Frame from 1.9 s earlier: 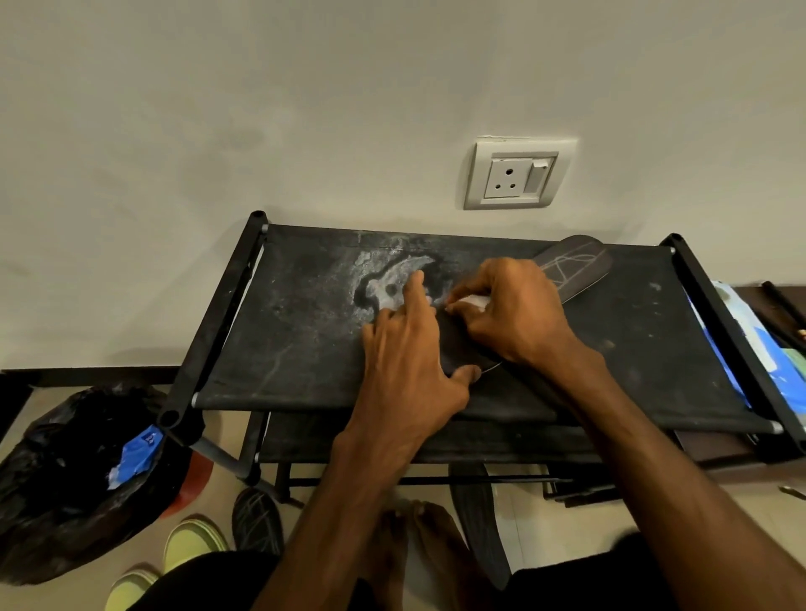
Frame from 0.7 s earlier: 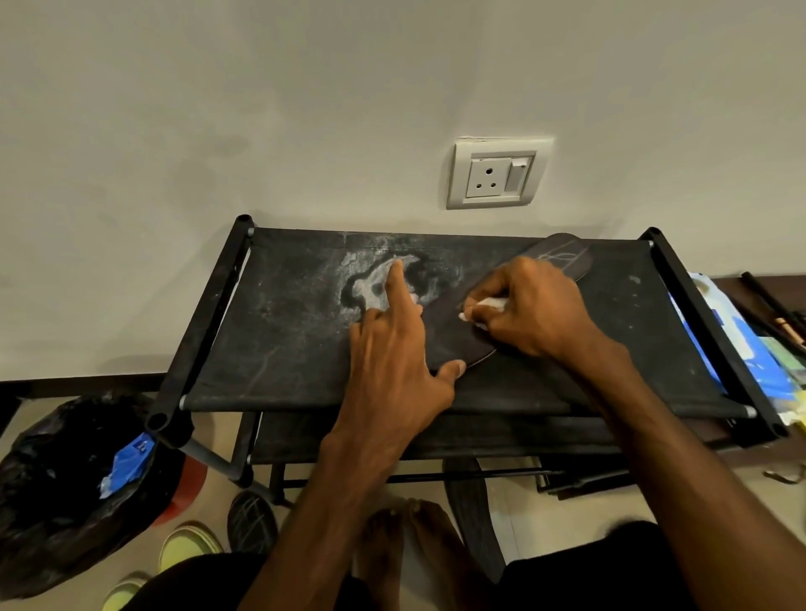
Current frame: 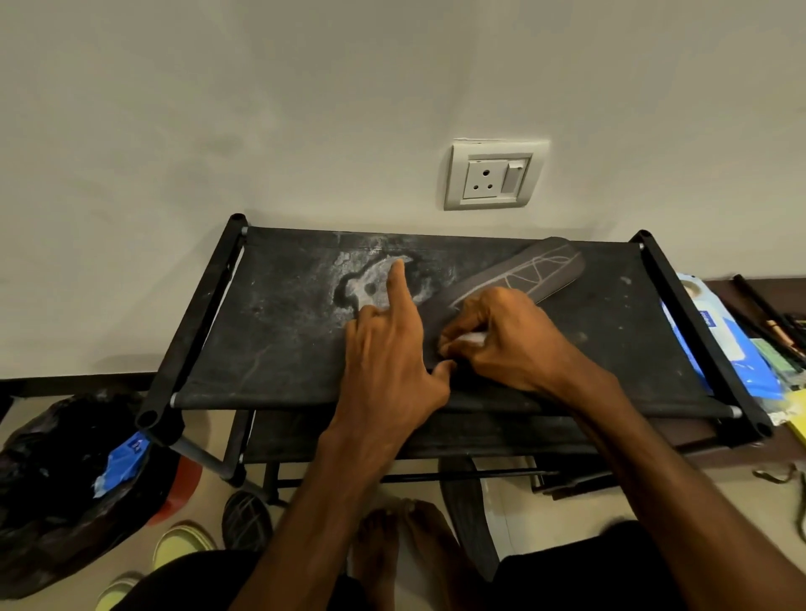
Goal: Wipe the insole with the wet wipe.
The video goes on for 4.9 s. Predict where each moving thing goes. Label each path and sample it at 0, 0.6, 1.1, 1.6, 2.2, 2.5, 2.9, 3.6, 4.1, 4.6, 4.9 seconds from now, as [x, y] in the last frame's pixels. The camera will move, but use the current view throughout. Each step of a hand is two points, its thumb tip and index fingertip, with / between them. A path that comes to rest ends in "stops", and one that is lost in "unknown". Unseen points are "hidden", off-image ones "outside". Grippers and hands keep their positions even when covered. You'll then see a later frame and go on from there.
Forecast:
dark grey insole: [472, 311] [474, 309] [465, 326] [469, 331] [469, 322] [470, 321] [467, 317] stops
white wet wipe: [470, 339] [478, 344] [509, 318] [509, 336] [480, 347] [492, 337] [517, 333] [488, 350] [511, 337] [513, 328] [489, 341]
left hand: [459, 364]/[395, 253] [463, 363]/[406, 256] [443, 380]/[415, 276] [476, 375]/[433, 284] [470, 371]/[433, 289] [470, 369]/[432, 282] [471, 366]/[431, 283] [473, 361]/[433, 272] [474, 360]/[428, 273] [474, 363]/[429, 276] [470, 363]/[426, 279]
right hand: [448, 350]/[437, 348] [460, 349]/[449, 348] [484, 314]/[485, 309] [497, 337]/[486, 322] [456, 351]/[445, 337] [476, 338]/[459, 326] [488, 334]/[486, 330] [466, 343]/[467, 339] [495, 329]/[501, 319] [494, 323]/[499, 318] [467, 336]/[468, 340]

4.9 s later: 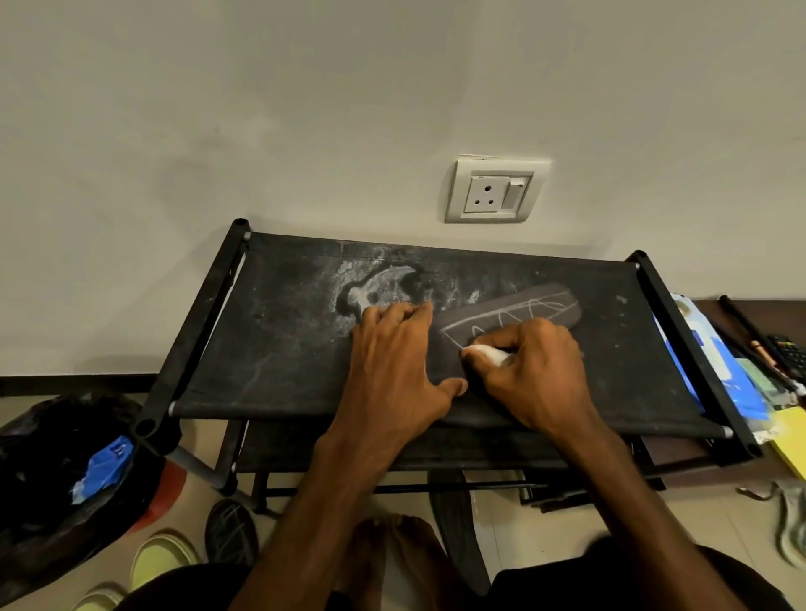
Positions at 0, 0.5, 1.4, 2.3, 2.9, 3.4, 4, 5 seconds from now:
white wet wipe: [487, 355] [540, 350] [455, 354] [444, 340] [474, 313] [474, 307] [513, 271] [462, 325]
right hand: [466, 350]/[466, 353] [518, 341]/[522, 334] [434, 352]/[429, 348] [425, 339]/[415, 329] [454, 312]/[453, 304] [455, 305]/[457, 298] [492, 260]/[495, 257] [454, 324]/[445, 322]

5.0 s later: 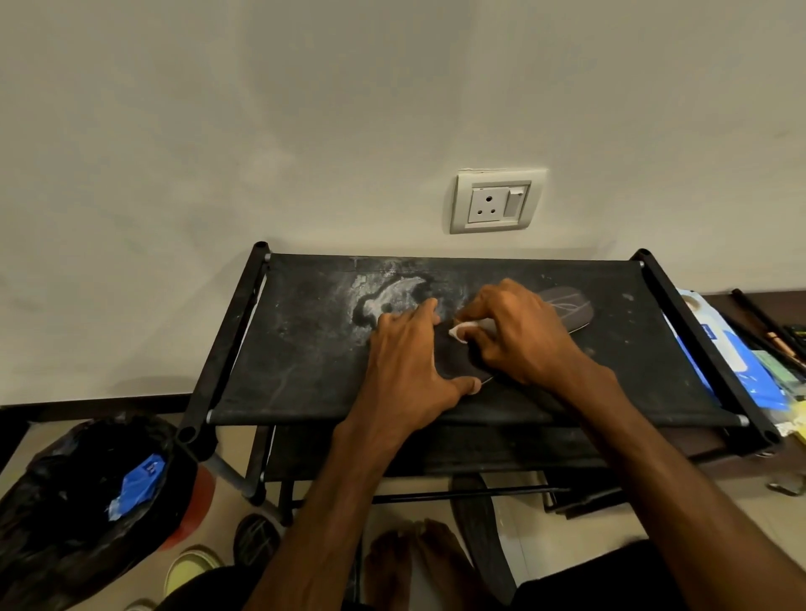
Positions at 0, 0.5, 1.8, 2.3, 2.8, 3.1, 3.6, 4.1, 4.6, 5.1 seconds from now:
white wet wipe: [471, 329] [470, 322] [467, 329] [515, 311] [503, 347] [496, 344] [498, 349] [472, 319] [482, 332] [499, 360]
left hand: [481, 381]/[433, 295] [480, 378]/[434, 302] [480, 382]/[434, 297] [474, 380]/[437, 301] [488, 371]/[452, 309] [485, 378]/[447, 314] stops
right hand: [463, 328]/[455, 326] [464, 322]/[456, 312] [455, 333]/[446, 322] [496, 304]/[496, 299] [486, 353]/[481, 349] [487, 350]/[476, 343] [489, 355]/[480, 343] [461, 322]/[456, 312] [474, 340]/[460, 329] [491, 367]/[479, 367]

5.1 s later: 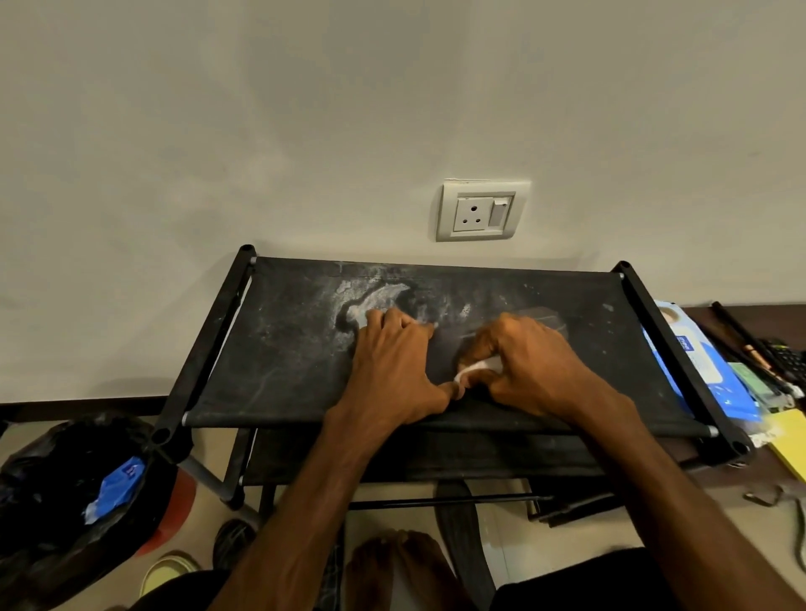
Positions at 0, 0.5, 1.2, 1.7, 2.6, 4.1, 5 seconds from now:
white wet wipe: [479, 368] [482, 314] [492, 368] [467, 333] [473, 333] [500, 364] [494, 365]
left hand: [465, 387]/[430, 327] [465, 386]/[433, 318] [472, 385]/[443, 320] [472, 388]/[440, 330] stops
right hand: [471, 375]/[459, 374] [460, 311]/[458, 306] [474, 370]/[476, 370] [458, 341]/[453, 332] [462, 340]/[460, 332] [489, 368]/[487, 366] [483, 367]/[476, 360]

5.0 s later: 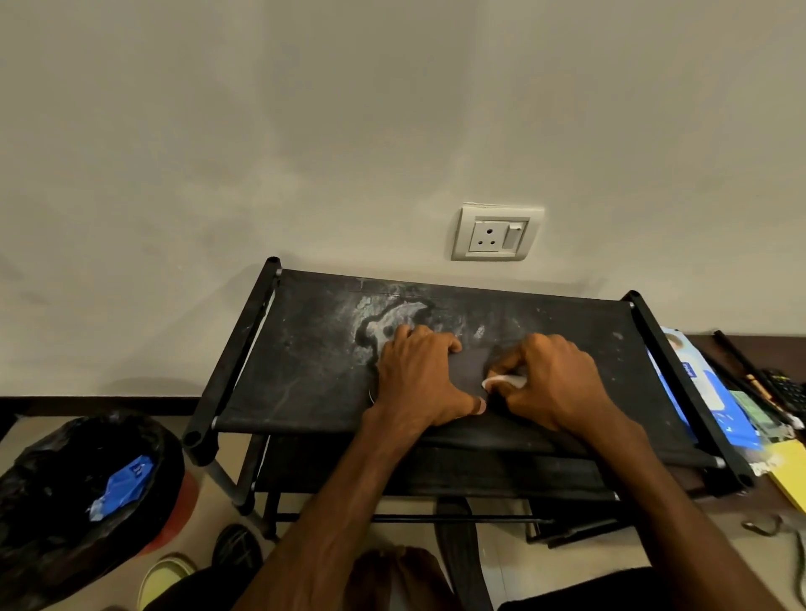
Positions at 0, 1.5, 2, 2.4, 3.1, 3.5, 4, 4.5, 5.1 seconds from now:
dark grey insole: [479, 375] [475, 373] [461, 374] stops
white wet wipe: [505, 382] [548, 355] [514, 382] [493, 353] [499, 359] [491, 357] [506, 371] [528, 384] [527, 386]
left hand: [485, 404]/[460, 346] [477, 400]/[448, 331] [487, 399]/[467, 342] stops
right hand: [495, 383]/[488, 376] [529, 348]/[528, 345] [496, 382]/[495, 381] [484, 361]/[477, 350] [490, 367]/[485, 357] [484, 370]/[474, 358] [497, 384]/[491, 376] [512, 387]/[509, 380] [512, 386]/[512, 384]

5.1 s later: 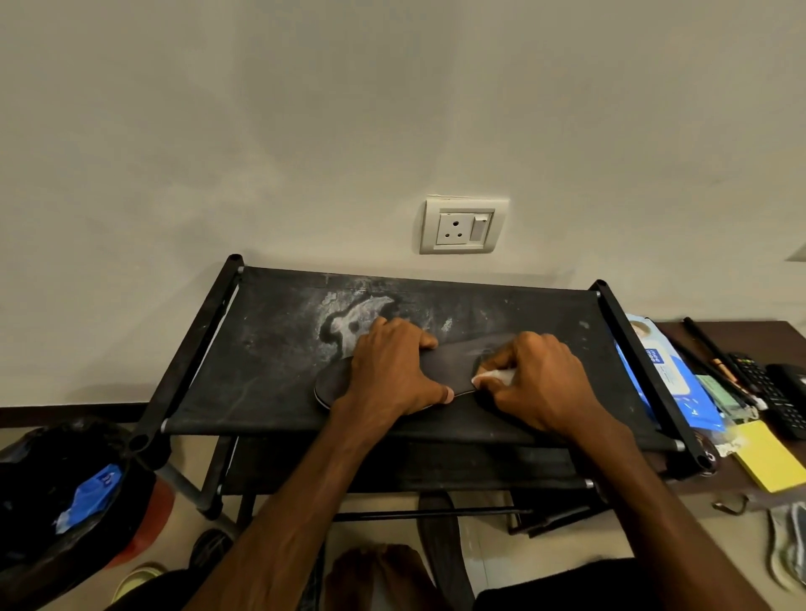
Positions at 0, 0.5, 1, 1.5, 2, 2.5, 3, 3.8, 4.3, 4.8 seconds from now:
dark grey insole: [431, 370] [429, 373] [429, 374] [429, 371] [400, 375] [401, 379] stops
white wet wipe: [494, 377] [479, 354] [476, 339] [521, 358] [509, 366] [485, 370] [490, 376] [487, 379] [491, 378] [493, 360]
right hand: [479, 377]/[479, 375] [470, 358]/[468, 350] [467, 342]/[469, 329] [504, 354]/[502, 354] [486, 362]/[488, 357] [473, 375]/[469, 372] [483, 380]/[475, 379] [481, 387]/[474, 390] [480, 385]/[475, 386] [483, 367]/[480, 361]

